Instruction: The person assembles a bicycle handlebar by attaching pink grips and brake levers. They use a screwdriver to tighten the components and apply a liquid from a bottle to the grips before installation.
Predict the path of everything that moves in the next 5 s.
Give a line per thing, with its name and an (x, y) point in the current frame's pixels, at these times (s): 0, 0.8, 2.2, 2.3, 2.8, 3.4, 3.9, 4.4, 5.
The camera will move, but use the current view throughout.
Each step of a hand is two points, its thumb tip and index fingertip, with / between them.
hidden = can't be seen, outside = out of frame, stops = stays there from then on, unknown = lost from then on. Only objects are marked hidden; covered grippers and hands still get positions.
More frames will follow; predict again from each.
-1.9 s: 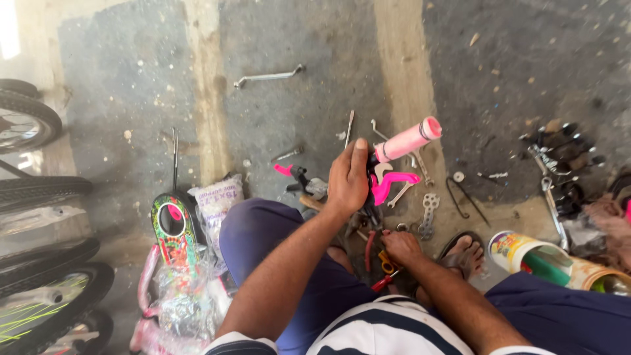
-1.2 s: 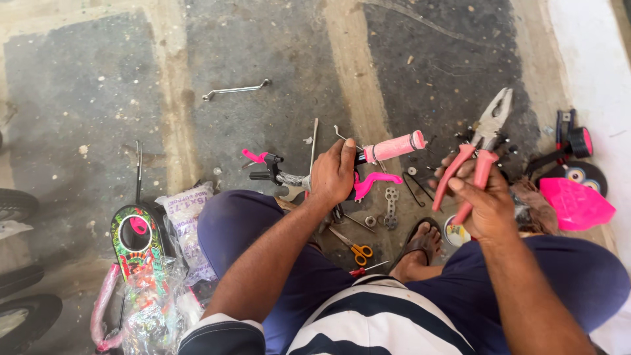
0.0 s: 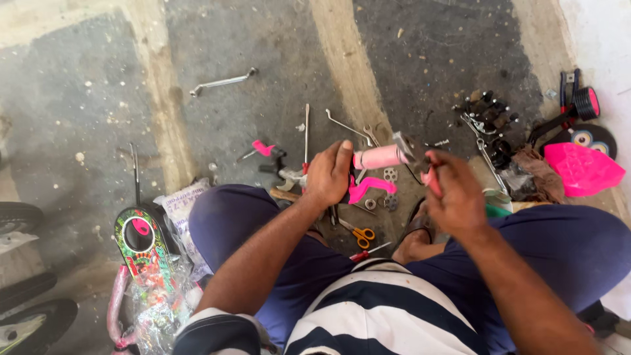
black handlebar with pink brake levers: (315, 175) (317, 179) (354, 159) (363, 161) (340, 142) (340, 153) (329, 137) (316, 111) (320, 137)
red-handled pliers: (422, 168) (423, 169) (406, 191) stops
left hand: (349, 139)/(349, 151) (353, 142)/(352, 160) (352, 119)/(352, 110) (352, 123)/(354, 111) (295, 94)/(292, 87) (283, 95)/(288, 91) (249, 97)/(253, 91) (377, 156)/(348, 111) (368, 161)/(338, 152)
right hand: (432, 179)/(432, 161) (425, 180)/(427, 163) (346, 168)/(352, 152) (354, 185)/(349, 169) (433, 158)/(393, 158) (381, 177)/(366, 173) (421, 171)/(392, 176) (401, 133)/(391, 142) (399, 147)/(401, 136)

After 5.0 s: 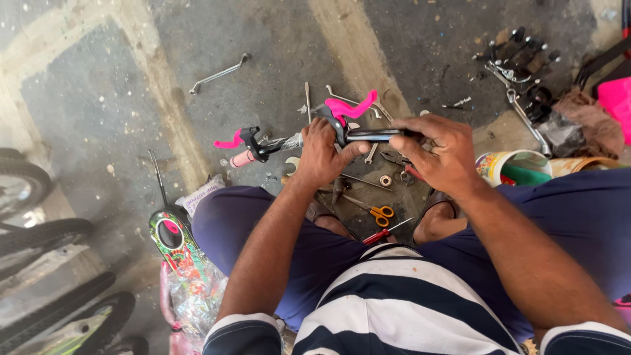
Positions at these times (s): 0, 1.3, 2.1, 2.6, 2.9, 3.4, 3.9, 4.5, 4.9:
black handlebar with pink brake levers: (301, 140) (292, 124) (304, 136) (313, 146) stops
bright pink handlebar grip: hidden hidden hidden hidden hidden (491, 242) (515, 221) (389, 178) (352, 176)
bottle with green cap and nozzle: hidden hidden hidden hidden hidden (588, 181) (588, 181) (588, 181) (573, 173)
left hand: (367, 152)/(336, 143) (342, 133)/(319, 114) (300, 132)/(271, 111) (269, 236)/(257, 232) (310, 235)/(301, 227) (318, 210)/(302, 192) (311, 205)/(279, 172) (397, 200)/(399, 183) (358, 188)/(351, 170)
right hand: (393, 139)/(396, 125) (396, 160)/(406, 147) (396, 160)/(404, 145) (418, 158)/(425, 141) (507, 153)/(518, 138) (567, 217)/(581, 213) (495, 219)/(510, 214) (566, 178)/(576, 168) (553, 175)/(593, 181)

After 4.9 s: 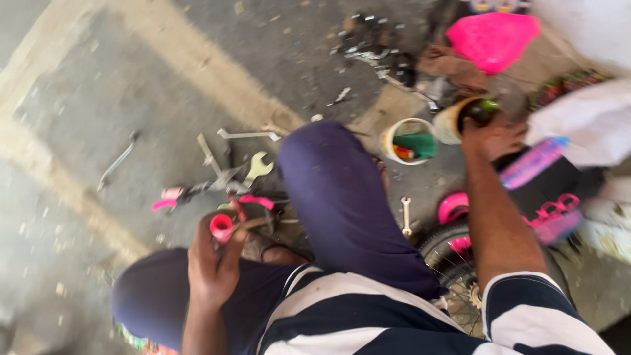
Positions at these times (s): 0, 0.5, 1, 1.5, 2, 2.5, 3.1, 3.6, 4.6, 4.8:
bright pink handlebar grip: (222, 229) (227, 209) (203, 256) (195, 275) (207, 265) (212, 255) (217, 255) (229, 245) (216, 251) (221, 256)
bottle with green cap and nozzle: (483, 110) (441, 130) (341, 177) (284, 212) (264, 236) (262, 236) (267, 233) (269, 233) (305, 202) (342, 179)
left hand: (239, 233)/(228, 218) (253, 208)/(232, 186) (262, 227)/(242, 199) (264, 239)/(249, 207) (266, 226)/(249, 207) (263, 221)/(244, 207) (264, 219)/(250, 197) (266, 211)/(251, 193) (251, 216)/(234, 200) (249, 221)/(233, 207)
right hand: (466, 119)/(502, 111) (468, 94)/(509, 79) (355, 189)/(329, 161) (302, 213)/(255, 203) (267, 229)/(234, 220) (264, 235)/(241, 220) (269, 227)/(245, 216) (272, 229)/(250, 217) (324, 211)/(287, 190) (347, 209)/(329, 158)

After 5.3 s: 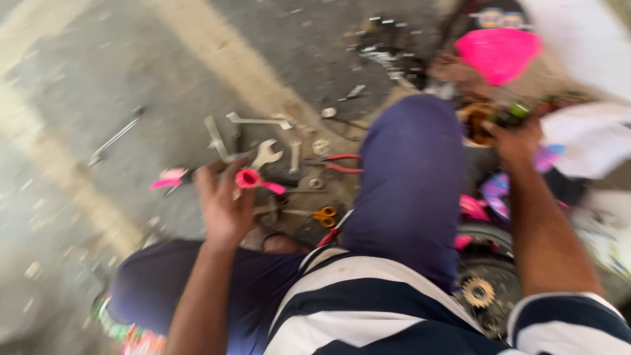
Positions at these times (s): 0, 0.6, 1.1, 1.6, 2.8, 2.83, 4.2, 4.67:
black handlebar with pink brake levers: (222, 170) (222, 170) (234, 165) (230, 160) (275, 237) (276, 237) (296, 230) (302, 227)
bright pink handlebar grip: (246, 179) (323, 115) (322, 113) (308, 118) (330, 221) (330, 222) (332, 236) (343, 226)
left hand: (255, 183)/(244, 158) (332, 143)/(290, 94) (284, 206)/(283, 184) (269, 181)/(269, 166) (313, 241)/(307, 226) (314, 241)/(308, 226) (322, 240)/(319, 228) (323, 236)/(323, 225)
right hand: (484, 123)/(522, 110) (341, 147)/(327, 97) (311, 131)/(312, 110) (294, 138)/(301, 109) (330, 230)/(314, 210) (331, 232)/(316, 210) (339, 237)/(331, 222) (339, 234)/(350, 216)

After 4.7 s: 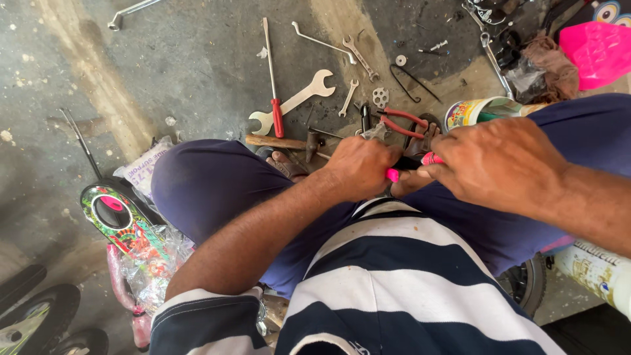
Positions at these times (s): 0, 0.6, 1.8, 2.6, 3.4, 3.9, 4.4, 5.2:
black handlebar with pink brake levers: (375, 158) (373, 158) (372, 158) (349, 144) (348, 135) (358, 135) (360, 145) (359, 154)
bright pink handlebar grip: (441, 161) (443, 164) (428, 165) hidden (442, 131) (469, 152) (460, 158) (454, 168)
left hand: (390, 174)/(389, 164) (410, 182)/(391, 165) (403, 179)/(391, 165) (374, 165)/(369, 138) (386, 143)/(367, 123) (401, 156)/(378, 115) (407, 166)/(381, 144) (403, 173)/(385, 160)
right hand: (436, 168)/(452, 152) (434, 183)/(459, 164) (412, 181)/(435, 167) (362, 121)/(365, 87) (439, 150)/(429, 115) (444, 171)/(448, 136) (449, 173)/(451, 139) (453, 180)/(456, 157)

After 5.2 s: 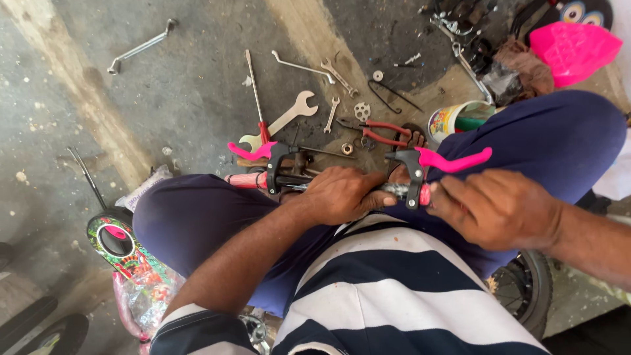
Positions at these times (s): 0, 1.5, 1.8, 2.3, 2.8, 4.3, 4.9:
black handlebar with pink brake levers: (350, 186) (319, 139) (314, 121) (350, 72) (333, 98) (404, 54) (349, 74)
bright pink handlebar grip: (439, 196) (428, 121) (410, 53) (408, 14) (391, 25) outside (505, 63)
left hand: (393, 203)/(377, 188) (372, 146)/(355, 123) (364, 105)/(345, 91) (374, 67)/(356, 17) outside (332, 123)/(308, 81) (270, 82)/(285, 72)
right hand: (440, 207)/(439, 187) (502, 69)/(470, 73) (379, 136)/(375, 103) (341, 102)/(349, 88) (332, 109)/(345, 87) (383, 59)/(388, 53) (345, 75)/(340, 65)

